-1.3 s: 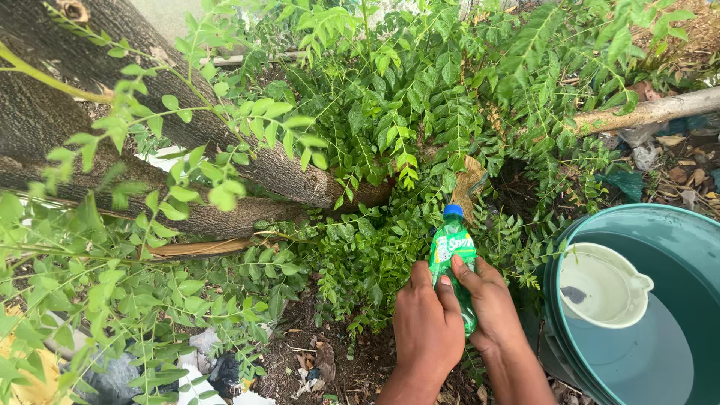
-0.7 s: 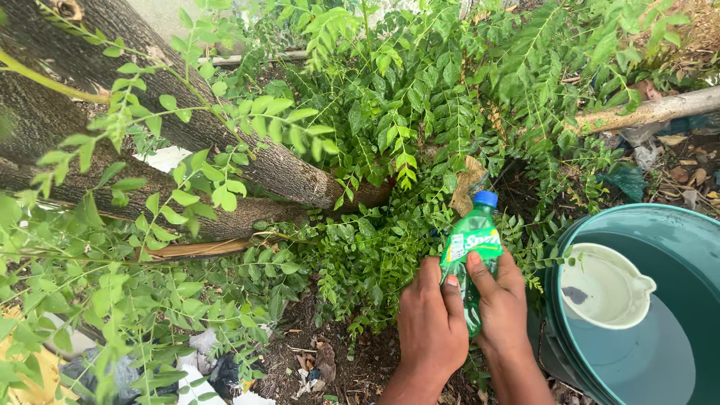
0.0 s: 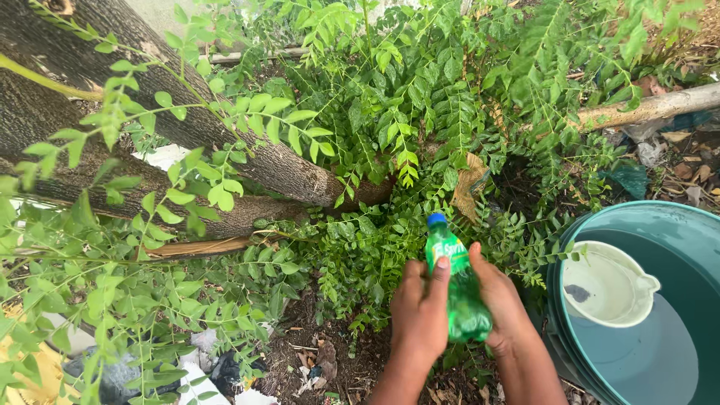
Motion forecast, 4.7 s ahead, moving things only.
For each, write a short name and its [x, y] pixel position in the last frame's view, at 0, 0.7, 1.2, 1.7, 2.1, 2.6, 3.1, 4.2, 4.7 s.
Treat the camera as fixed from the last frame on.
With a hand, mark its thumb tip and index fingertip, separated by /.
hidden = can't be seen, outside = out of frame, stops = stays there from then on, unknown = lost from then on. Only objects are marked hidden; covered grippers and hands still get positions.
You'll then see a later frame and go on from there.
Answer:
green plastic Sprite bottle with blue cap: [456, 278] [458, 274] [462, 275] [462, 260] [455, 252] [569, 253] [568, 263] [586, 273] [589, 278]
left hand: [442, 261]/[434, 280] [440, 266]/[436, 249] [442, 265]/[433, 251] [488, 300]/[442, 244] [457, 272]/[435, 242] [513, 305]/[494, 252] [535, 344]/[519, 258] [572, 377]/[546, 267] [580, 385]/[553, 271]
right hand: [473, 247]/[451, 258] [462, 259]/[458, 258] [465, 259]/[465, 254] [482, 251]/[470, 246] [445, 312]/[458, 243] [579, 265]/[618, 252] [587, 292]/[607, 264] [590, 310]/[618, 296] [599, 312]/[621, 305]

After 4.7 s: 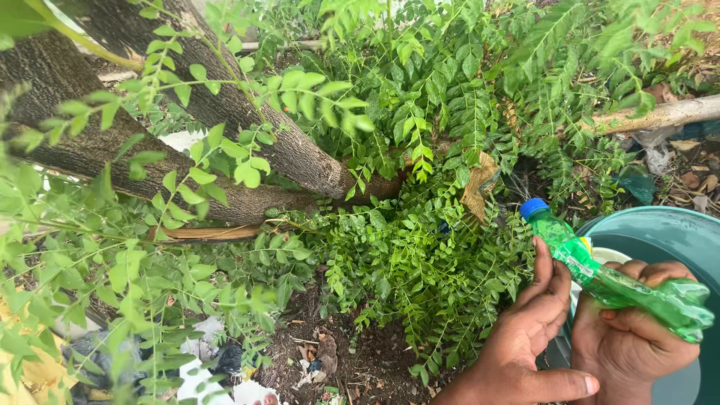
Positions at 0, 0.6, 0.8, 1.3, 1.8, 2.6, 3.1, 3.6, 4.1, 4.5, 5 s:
green plastic Sprite bottle with blue cap: [608, 281] [611, 285] [612, 288] [585, 277] [572, 268] [521, 275] [577, 270] [569, 278] [564, 291] [538, 270] [530, 265]
left hand: [601, 386]/[571, 273] [600, 390]/[576, 279] [597, 390]/[578, 279] [590, 381]/[556, 274] [588, 353]/[537, 257] [494, 286]/[473, 268] [567, 341]/[543, 267] [573, 342]/[537, 278] [547, 307]/[525, 290] [549, 320]/[514, 258] [485, 263]/[474, 244]
right hand: [614, 317]/[638, 311] [623, 315]/[645, 303] [621, 319]/[653, 303] [600, 302]/[620, 288] [583, 294]/[605, 276] [548, 293]/[551, 271] [606, 293]/[616, 277] [613, 291]/[613, 277] [605, 298]/[593, 277] [563, 289]/[568, 268] [525, 288]/[552, 249]

